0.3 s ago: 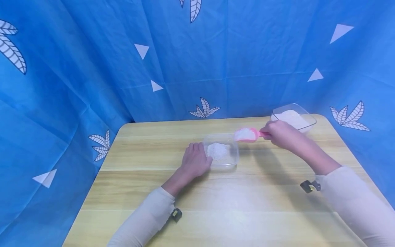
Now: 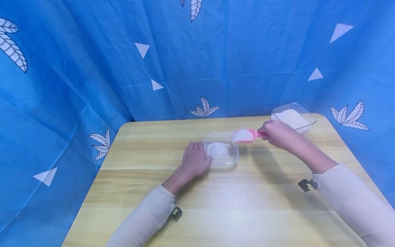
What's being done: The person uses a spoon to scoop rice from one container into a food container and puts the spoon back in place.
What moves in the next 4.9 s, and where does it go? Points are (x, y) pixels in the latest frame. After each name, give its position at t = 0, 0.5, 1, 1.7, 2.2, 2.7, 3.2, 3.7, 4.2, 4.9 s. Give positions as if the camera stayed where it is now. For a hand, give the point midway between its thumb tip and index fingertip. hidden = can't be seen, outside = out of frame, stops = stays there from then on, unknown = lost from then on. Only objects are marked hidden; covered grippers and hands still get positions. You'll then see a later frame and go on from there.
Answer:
pink plastic scoop: (248, 137) (248, 138) (246, 140) (244, 141) (240, 143) (235, 144) (234, 144) (241, 141) (252, 133) (269, 122)
right hand: (261, 138) (261, 139) (259, 138) (256, 138) (253, 138) (248, 137) (246, 134) (255, 134) (268, 128) (289, 120)

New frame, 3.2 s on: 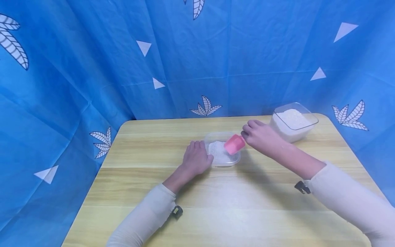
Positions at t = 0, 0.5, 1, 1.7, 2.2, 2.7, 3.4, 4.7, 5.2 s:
pink plastic scoop: (236, 143) (243, 140) (254, 132) (271, 121) (282, 115) (296, 111) (303, 111) (296, 118) (289, 120)
right hand: (248, 133) (257, 133) (270, 127) (291, 119) (302, 116) (315, 111) (322, 109) (307, 117) (292, 122)

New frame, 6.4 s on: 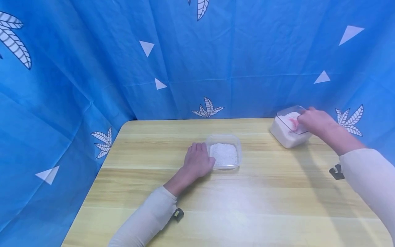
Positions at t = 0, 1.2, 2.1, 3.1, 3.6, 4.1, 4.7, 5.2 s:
pink plastic scoop: (294, 123) (301, 122) (304, 122) (307, 118) (299, 120) (289, 121) (275, 126) (263, 130)
right hand: (301, 127) (310, 122) (316, 124) (320, 121) (312, 123) (302, 124) (286, 128) (274, 131)

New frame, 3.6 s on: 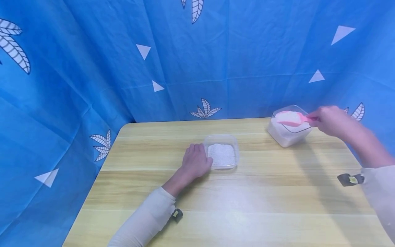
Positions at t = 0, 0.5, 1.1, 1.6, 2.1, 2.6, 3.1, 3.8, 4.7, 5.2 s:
pink plastic scoop: (294, 119) (284, 121) (270, 125) (259, 130) (249, 134) (240, 139) (233, 142) (226, 147) stops
right hand: (307, 121) (296, 122) (282, 127) (270, 130) (260, 136) (253, 139) (246, 141) (241, 145) (239, 144) (239, 142)

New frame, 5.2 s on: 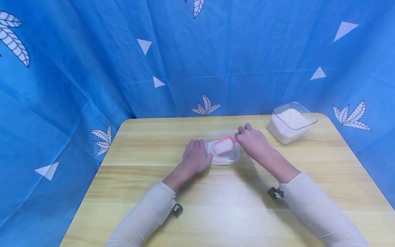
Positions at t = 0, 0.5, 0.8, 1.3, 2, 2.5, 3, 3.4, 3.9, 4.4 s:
pink plastic scoop: (226, 144) (229, 141) (229, 139) (230, 137) (236, 136) (240, 132) (249, 125) (259, 122) (272, 116) (282, 111)
right hand: (239, 139) (241, 135) (240, 133) (239, 131) (247, 128) (257, 126) (266, 120) (276, 117) (289, 113) (301, 110)

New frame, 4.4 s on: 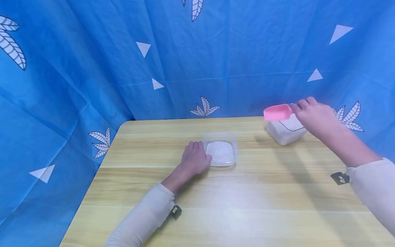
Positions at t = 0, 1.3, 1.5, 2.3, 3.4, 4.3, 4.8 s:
pink plastic scoop: (280, 113) (304, 113) (305, 113) (303, 118) (295, 122) stops
right hand: (299, 111) (320, 111) (321, 113) (311, 116) (299, 124) (304, 123) (303, 120)

